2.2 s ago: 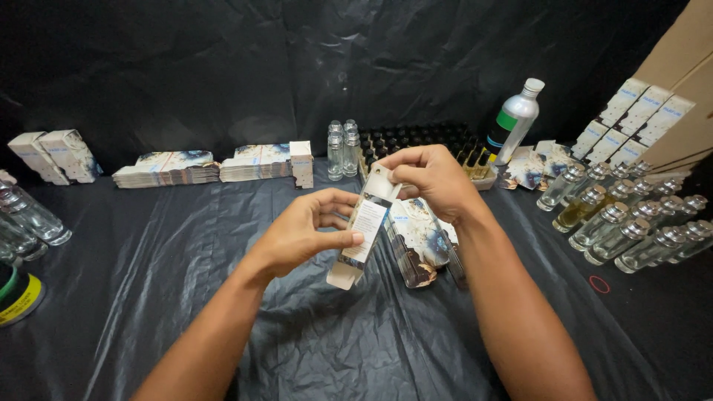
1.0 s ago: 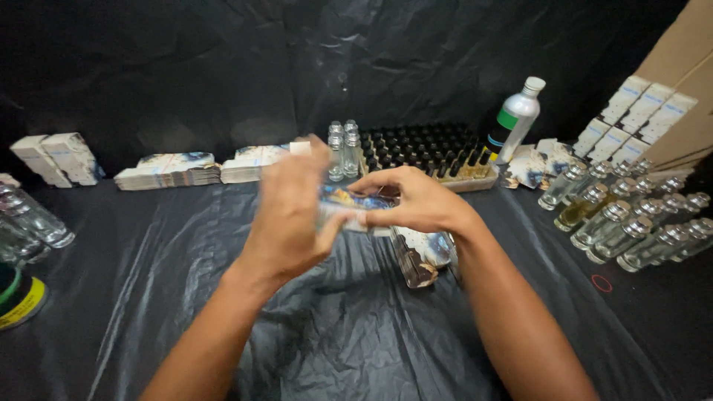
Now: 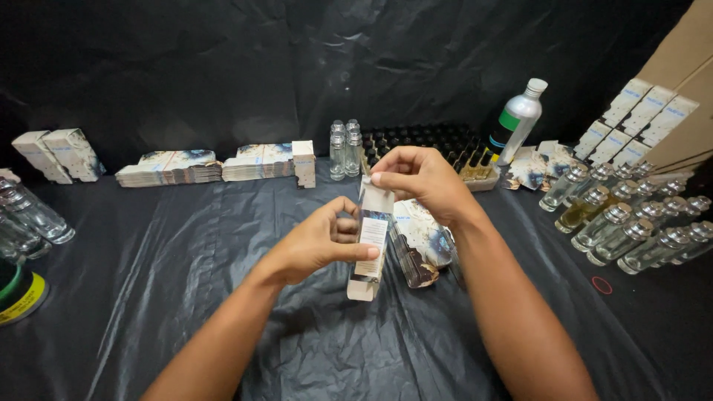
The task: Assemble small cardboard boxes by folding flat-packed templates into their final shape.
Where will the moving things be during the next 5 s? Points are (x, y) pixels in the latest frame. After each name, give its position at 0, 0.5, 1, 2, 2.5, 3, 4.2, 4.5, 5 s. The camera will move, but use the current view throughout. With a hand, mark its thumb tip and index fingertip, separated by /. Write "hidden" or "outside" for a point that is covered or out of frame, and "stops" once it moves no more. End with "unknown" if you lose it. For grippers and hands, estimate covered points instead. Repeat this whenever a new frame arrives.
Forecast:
small printed cardboard box: (371, 239) (369, 241) (367, 241) (363, 220) (360, 217) (359, 224) (351, 207) (356, 212) (341, 219)
left hand: (376, 253)/(363, 223) (378, 258)/(365, 224) (374, 255)/(360, 221) (369, 242)/(351, 171) (366, 231)/(352, 169) (369, 236)/(365, 193) (350, 201)/(323, 174) (345, 235)/(334, 171) (355, 245)/(338, 218)
right hand: (372, 181)/(374, 173) (374, 183)/(377, 170) (379, 184)/(377, 169) (385, 155)/(390, 141) (377, 185)/(368, 182) (375, 165)/(369, 157) (363, 217)/(357, 179) (368, 218)/(364, 174) (375, 173)/(372, 152)

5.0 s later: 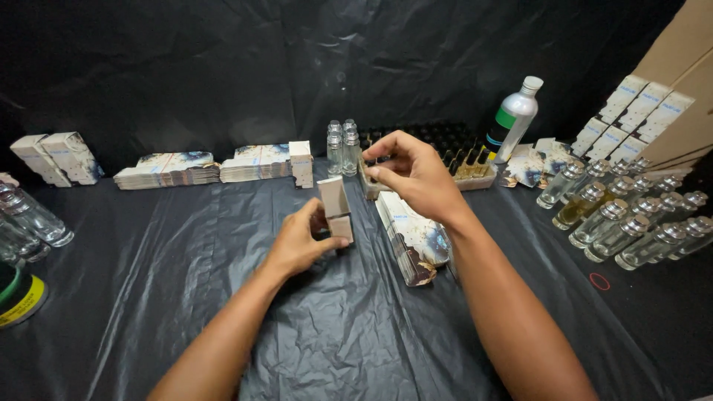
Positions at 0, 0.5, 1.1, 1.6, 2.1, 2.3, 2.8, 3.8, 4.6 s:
small perfume bottle with black cap: hidden hidden (454, 170) (424, 146) (342, 199) (340, 206) hidden hidden hidden
left hand: (352, 243)/(334, 217) (349, 247)/(338, 216) (348, 248)/(338, 219) (347, 237)/(329, 193) (347, 235)/(329, 195) (347, 235)/(329, 196) (345, 235)/(328, 196) (344, 233)/(337, 206) (343, 232)/(326, 207)
right hand: (371, 171)/(367, 150) (481, 138)/(483, 128) (455, 169)/(453, 159) (439, 134)/(440, 113) (353, 184)/(348, 169) (346, 198)/(341, 189) (339, 212)/(343, 211) (349, 206)/(355, 188) (344, 215)/(343, 206)

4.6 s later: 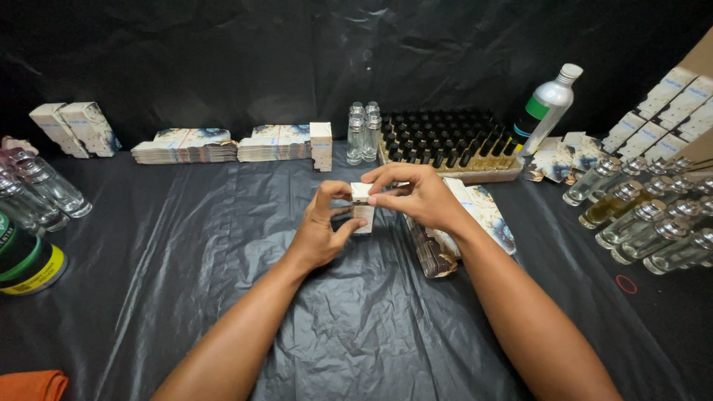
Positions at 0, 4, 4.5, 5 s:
small printed cardboard box: (362, 211) (298, 141) stops
left hand: (365, 219)/(349, 192) (335, 158)/(284, 141) (335, 162)/(282, 145) (329, 173)/(307, 167)

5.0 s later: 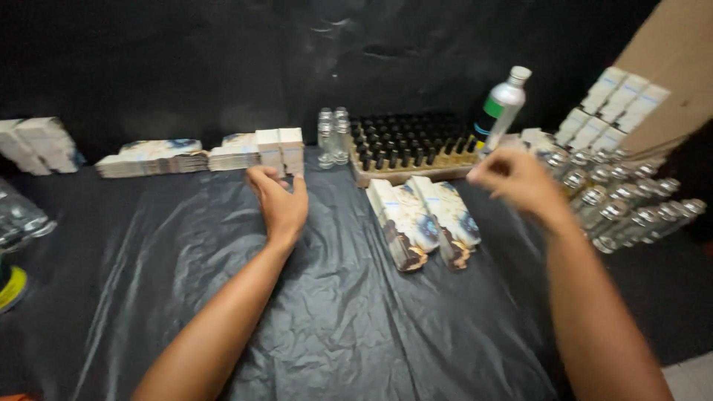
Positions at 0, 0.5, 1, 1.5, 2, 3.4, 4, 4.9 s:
small printed cardboard box: (446, 216) (447, 214) (464, 175) (363, 168) (353, 194) (361, 176) (357, 170) (374, 200)
left hand: (298, 178)/(274, 172) (365, 205)/(356, 201) (379, 198)/(372, 194) (355, 170)/(366, 160) (335, 174)/(369, 162) (349, 162)/(338, 153) (359, 171)/(345, 146) (371, 199)/(369, 169)
right hand: (470, 176)/(479, 171) (456, 215)/(472, 210) (478, 170)/(488, 176) (361, 200)/(368, 187) (367, 179)/(369, 135) (371, 157)/(375, 156) (374, 145)/(377, 145) (393, 150)/(389, 142)

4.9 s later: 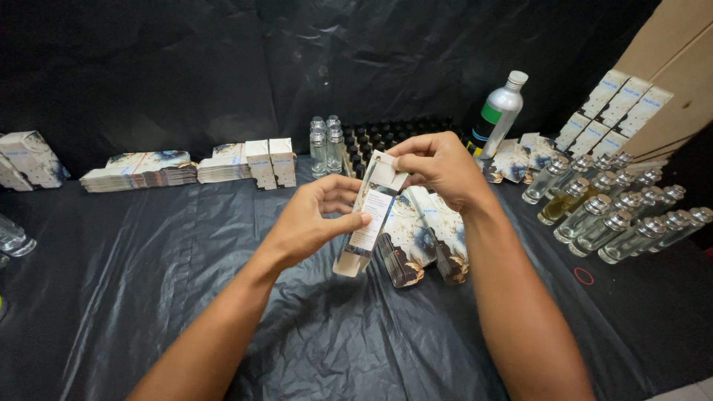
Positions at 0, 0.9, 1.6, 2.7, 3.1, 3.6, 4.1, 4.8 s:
small printed cardboard box: (369, 217) (369, 221) (358, 194) (364, 219) (372, 221) stops
left hand: (366, 216)/(364, 183) (366, 222)/(366, 187) (355, 196)/(343, 171) (370, 242)/(358, 207) (382, 243)/(366, 209) (380, 242)/(365, 207) (380, 242)/(367, 209) (375, 245)/(364, 207)
right hand: (388, 164)/(384, 155) (392, 170)/(384, 161) (374, 173)/(366, 155) (389, 133)/(380, 147) (378, 153)/(375, 152) (379, 166)/(376, 153) (381, 170)/(377, 157) (383, 176)/(375, 158)

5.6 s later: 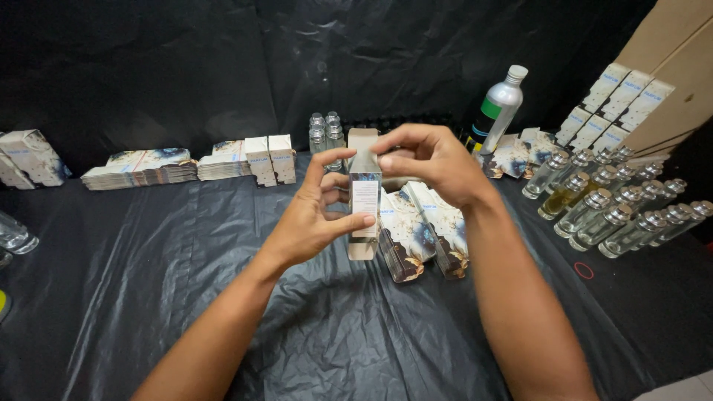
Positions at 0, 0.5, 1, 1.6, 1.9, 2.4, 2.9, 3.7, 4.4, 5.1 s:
small printed cardboard box: (364, 199) (363, 204) (360, 210) (359, 209) (348, 194) (343, 205) (334, 210) (339, 212) (350, 219) (349, 220)
small perfume bottle with black cap: hidden hidden hidden hidden hidden hidden hidden (438, 148) (354, 194) hidden
left hand: (372, 222)/(352, 155) (373, 224)/(364, 173) (366, 212)/(347, 168) (367, 209)/(353, 167) (341, 179)/(307, 164) (343, 234)/(336, 205) (333, 237)/(331, 202) (345, 225)/(327, 187) (358, 232)/(338, 184) (356, 231)/(340, 181)
right hand: (379, 168)/(375, 152) (389, 140)/(383, 125) (369, 170)/(369, 157) (371, 179)/(367, 171) (367, 212)/(359, 175) (373, 146)/(388, 103) (466, 125)/(468, 118) (443, 136)/(441, 127) (360, 184)/(358, 165) (348, 205)/(350, 209)

